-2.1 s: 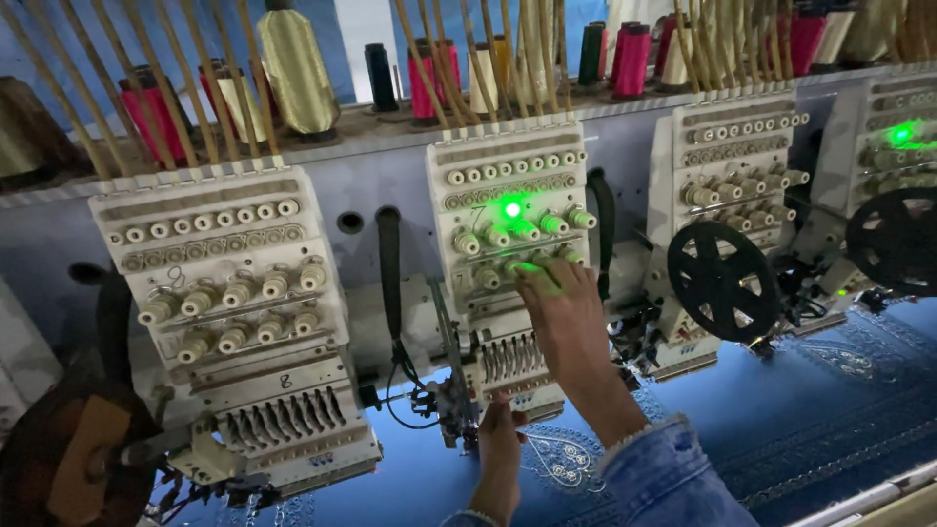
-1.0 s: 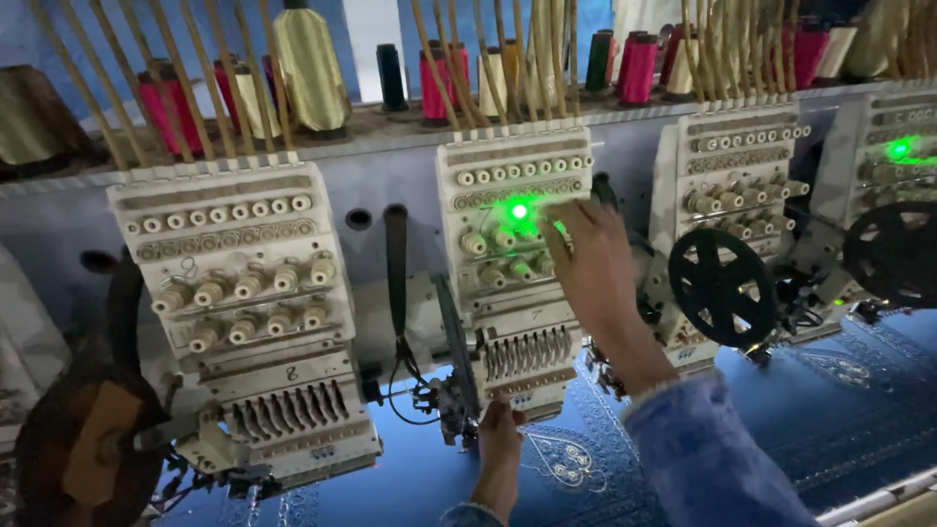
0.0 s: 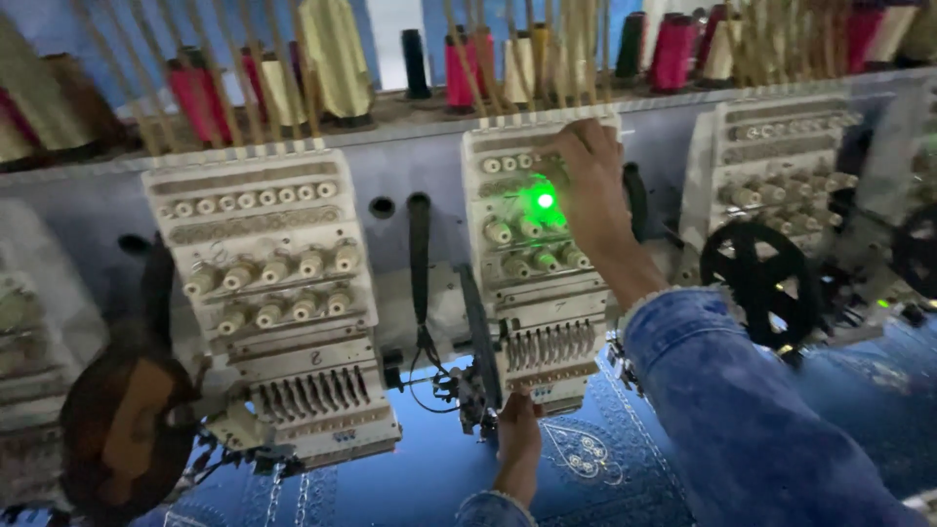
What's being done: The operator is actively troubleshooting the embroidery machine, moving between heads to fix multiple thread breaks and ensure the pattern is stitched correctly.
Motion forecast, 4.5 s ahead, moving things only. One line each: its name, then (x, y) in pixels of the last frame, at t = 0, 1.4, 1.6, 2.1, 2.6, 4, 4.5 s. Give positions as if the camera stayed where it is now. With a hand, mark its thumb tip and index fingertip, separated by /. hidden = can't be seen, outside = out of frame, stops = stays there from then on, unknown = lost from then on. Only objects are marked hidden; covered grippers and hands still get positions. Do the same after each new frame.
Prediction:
thin gold embroidery thread: (521, 389) (520, 393) (540, 402) (535, 401) (534, 399) hidden hidden
left hand: (519, 394)/(540, 413) (520, 395)/(535, 417) (520, 393)/(539, 415) (527, 383)/(542, 409) (526, 382)/(543, 403) outside outside
right hand: (536, 160)/(544, 159) (579, 354)/(578, 353) (565, 414)/(559, 405) (539, 406)/(534, 389) (545, 404)/(529, 393) outside unknown

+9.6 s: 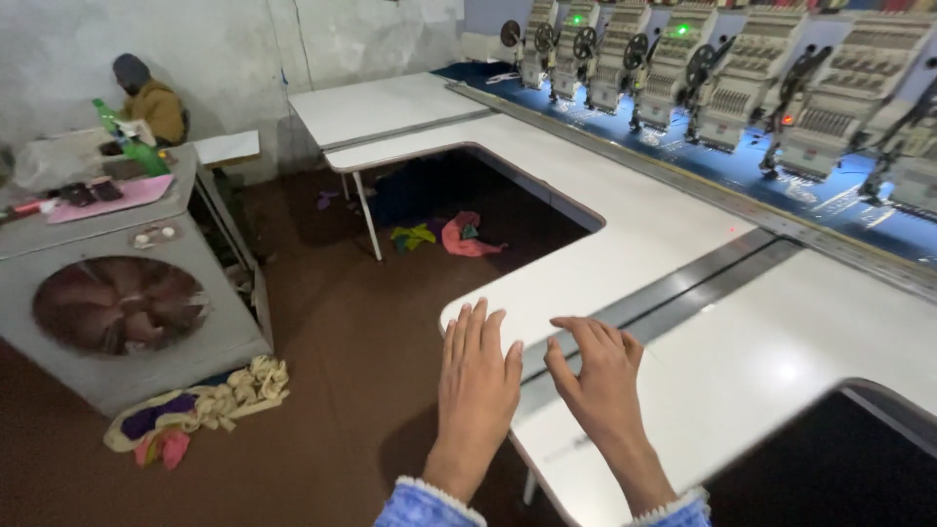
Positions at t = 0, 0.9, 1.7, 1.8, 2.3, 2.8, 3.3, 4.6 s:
left hand: (518, 344)/(502, 313) (461, 156)/(464, 146) (596, 123)/(603, 115) (616, 119)/(622, 110) (717, 120)/(725, 118) (784, 148)/(789, 150) (804, 155)/(808, 160) (805, 154)/(803, 158)
right hand: (552, 345)/(551, 328) (480, 174)/(489, 169) (594, 137)/(602, 137) (615, 133)/(623, 134) (724, 129)/(727, 134) (797, 148)/(804, 153) (787, 176)/(789, 183) (805, 149)/(808, 151)

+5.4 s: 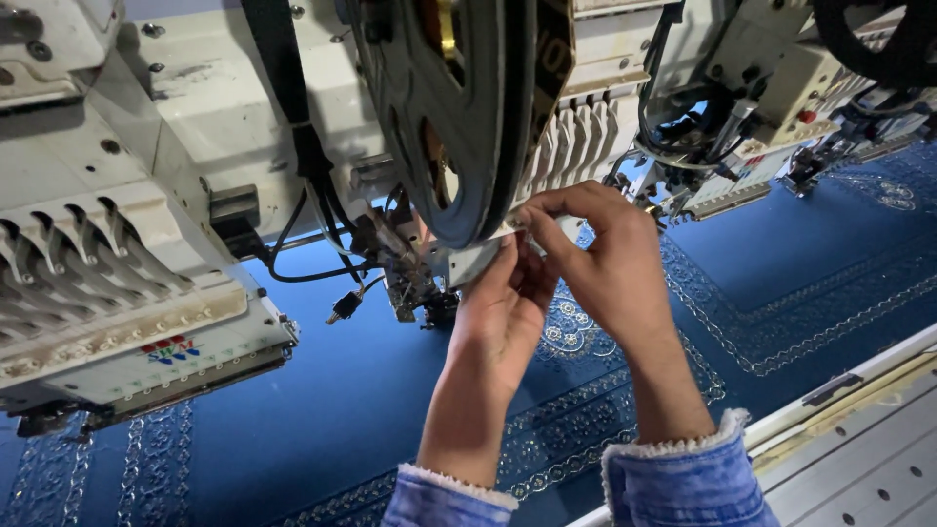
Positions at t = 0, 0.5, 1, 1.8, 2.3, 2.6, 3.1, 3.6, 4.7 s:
thin pale embroidery thread: (517, 231) (531, 263) (534, 298) (509, 277) (505, 280) (503, 282) (513, 329) (517, 354) (515, 307)
left hand: (509, 225)/(513, 226) (526, 273)/(526, 273) (524, 301)/(528, 311) (502, 291)/(510, 295) (507, 283)/(514, 285) (505, 284)/(506, 291) (546, 400)/(544, 409) (522, 360)/(521, 389) (513, 375)/(523, 391)
right hand: (527, 215)/(524, 209) (557, 260)/(535, 244) (542, 292)/(542, 292) (512, 257)/(518, 260) (512, 265)/(514, 269) (506, 268)/(510, 271) (519, 337)/(513, 334) (535, 331)/(544, 371) (522, 306)/(516, 305)

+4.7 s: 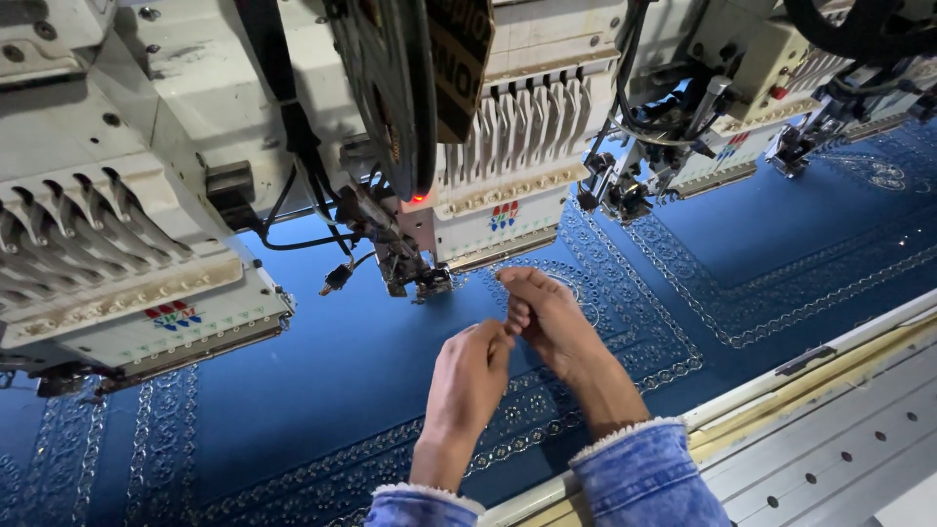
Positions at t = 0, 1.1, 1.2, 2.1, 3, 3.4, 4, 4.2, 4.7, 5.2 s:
thin pale embroidery thread: (499, 281) (467, 316) (490, 324) (473, 301) (475, 305) (479, 309) (467, 304) (474, 305) stops
left hand: (496, 345)/(505, 360) (499, 357)/(490, 358) (490, 351)/(494, 346) (450, 292)/(458, 296) (455, 284)/(482, 332) (470, 303)/(476, 316) (436, 292)/(449, 318) (458, 289)/(473, 337) (465, 308)/(473, 312) (461, 312)/(469, 314)
right hand: (506, 281)/(501, 280) (474, 316)/(457, 316) (502, 276)/(481, 368) (493, 308)/(491, 307) (486, 312)/(483, 311) (487, 315)/(483, 311) (489, 315)/(484, 311) (491, 316)/(484, 311) (486, 314)/(486, 311) (482, 316)/(481, 316)

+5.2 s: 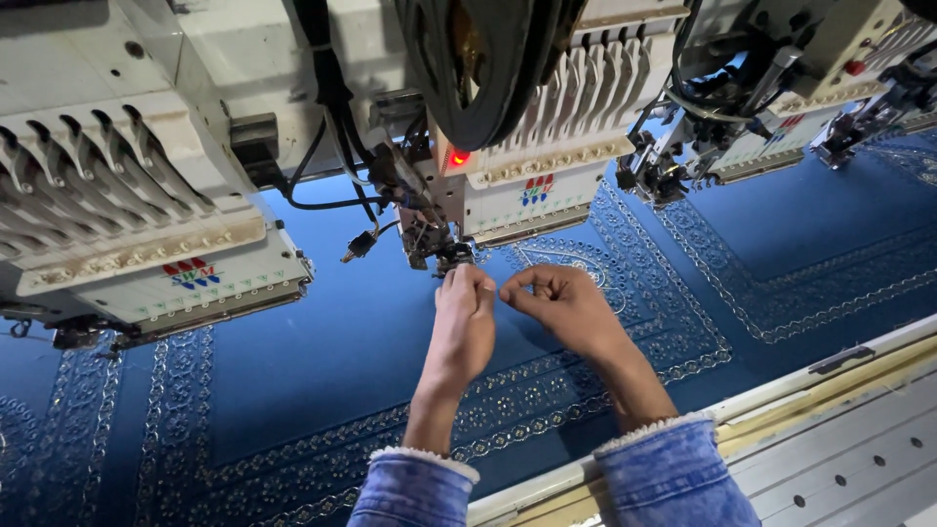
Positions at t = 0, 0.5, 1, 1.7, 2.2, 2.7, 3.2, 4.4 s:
left hand: (484, 287)/(492, 290) (481, 270)/(488, 290) (507, 283)/(513, 276) (458, 296)/(467, 287) (506, 315)/(510, 333) (493, 279)/(504, 274) (492, 301)/(495, 296) (482, 281)/(487, 305)
right hand: (506, 293)/(504, 292) (503, 284)/(502, 281) (477, 371)/(472, 372) (505, 296)/(500, 290) (518, 275)/(513, 271) (522, 329)/(515, 329) (494, 284)/(490, 332) (502, 294)/(492, 295)

